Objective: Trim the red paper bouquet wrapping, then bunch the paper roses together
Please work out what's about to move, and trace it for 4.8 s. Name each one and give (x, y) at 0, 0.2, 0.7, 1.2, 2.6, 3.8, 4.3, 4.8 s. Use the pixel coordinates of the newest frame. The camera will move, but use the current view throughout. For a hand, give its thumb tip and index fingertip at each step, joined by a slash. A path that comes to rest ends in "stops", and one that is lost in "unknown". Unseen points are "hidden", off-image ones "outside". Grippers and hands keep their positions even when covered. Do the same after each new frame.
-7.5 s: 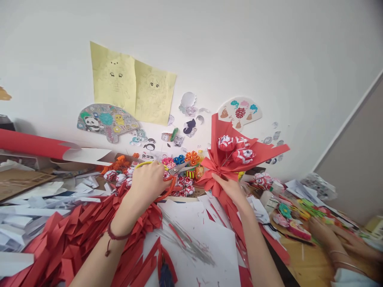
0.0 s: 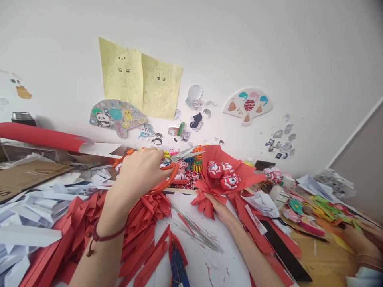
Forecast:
red paper rose bouquet: (223, 175) (220, 176) (216, 177) (216, 177) (239, 154) hidden (219, 167) (218, 170)
yellow and orange handled scissors: (169, 161) (169, 161) (166, 159) (157, 144) (154, 144) (153, 146) (158, 145) (167, 147)
left hand: (174, 165)/(159, 167) (174, 166)/(158, 168) (170, 162)/(155, 166) (163, 149)/(150, 146) (157, 149)/(149, 151) (156, 149)/(147, 147) (158, 151)/(152, 146) (170, 153)/(159, 151)
right hand: (206, 193)/(202, 193) (205, 195)/(201, 193) (206, 200)/(203, 195) (218, 212)/(213, 193) (220, 168)/(225, 161) unknown

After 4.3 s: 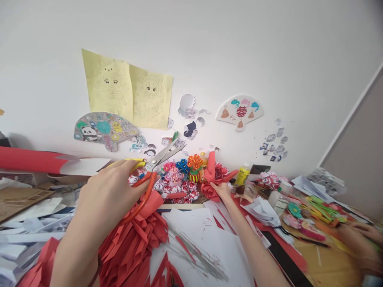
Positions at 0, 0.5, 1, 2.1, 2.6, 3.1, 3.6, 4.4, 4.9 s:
yellow and orange handled scissors: (148, 167) (158, 171) (174, 176) (176, 241) (134, 283) outside outside outside (219, 269)
white paper sheet with red marks: (206, 255) (206, 255) (206, 255) (206, 255) (229, 277) outside outside outside (229, 286)
left hand: (149, 176)/(142, 169) (162, 179)/(149, 176) (179, 181)/(169, 173) (181, 248)/(173, 264) outside outside outside outside (226, 277)/(218, 286)
right hand: (212, 183)/(216, 190) (213, 219)/(208, 212) (252, 270)/(244, 255) (239, 253)/(232, 241) (178, 257)/(180, 232) (180, 251)/(179, 241) (191, 247)/(188, 244) (206, 242)/(203, 243) outside/(226, 273)

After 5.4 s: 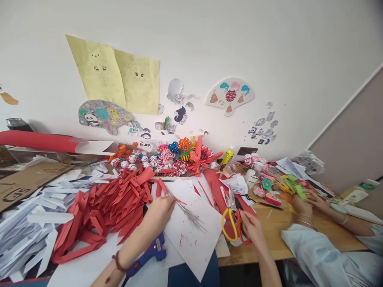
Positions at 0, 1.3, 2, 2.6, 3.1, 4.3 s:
yellow and orange handled scissors: (232, 217) (211, 186) stops
bundle of thin metal wires: (190, 215) (186, 211) (182, 209) (177, 208) hidden (186, 210)
left hand: (173, 201)/(175, 206) (161, 188)/(161, 191) (138, 176)/(142, 173) (141, 204)/(144, 202) (148, 202)/(149, 202) (158, 195)/(157, 198)

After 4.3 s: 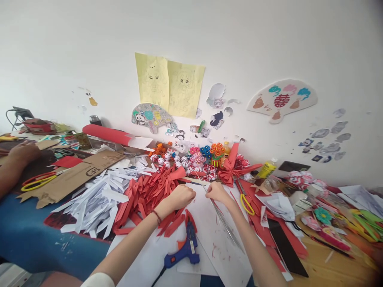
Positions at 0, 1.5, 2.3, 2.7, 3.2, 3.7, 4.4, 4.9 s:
bundle of thin metal wires: (223, 221) (238, 195) (236, 191) (241, 196) (247, 202) (254, 208) (261, 218) (253, 224)
left hand: (192, 197)/(190, 200) (244, 184)/(230, 187) (237, 167)/(227, 178) (234, 164)/(228, 176) (235, 168)/(231, 180) (247, 194)/(237, 197) (243, 191)/(241, 194) (237, 185)/(236, 189)
right hand: (209, 196)/(209, 196) (227, 210)/(226, 208) (230, 183)/(226, 189) (235, 188)/(228, 192) (237, 195)/(232, 197) (242, 199)/(238, 202) stops

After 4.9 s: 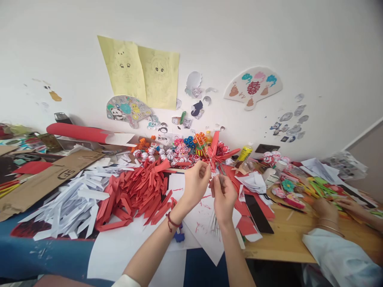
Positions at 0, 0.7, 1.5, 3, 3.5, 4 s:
bundle of thin metal wires: (217, 195) (218, 196) (223, 199) (230, 198) (224, 201) (225, 187)
left hand: (210, 167)/(210, 171) (208, 162)/(208, 166) (207, 160)/(207, 164) (216, 167)/(219, 173) (211, 166)/(213, 177) (237, 175)/(233, 175)
right hand: (217, 178)/(214, 182) (218, 177)/(215, 180) (230, 174)/(231, 184) (225, 179)/(218, 186) (217, 186)/(215, 195) (225, 182)/(225, 187)

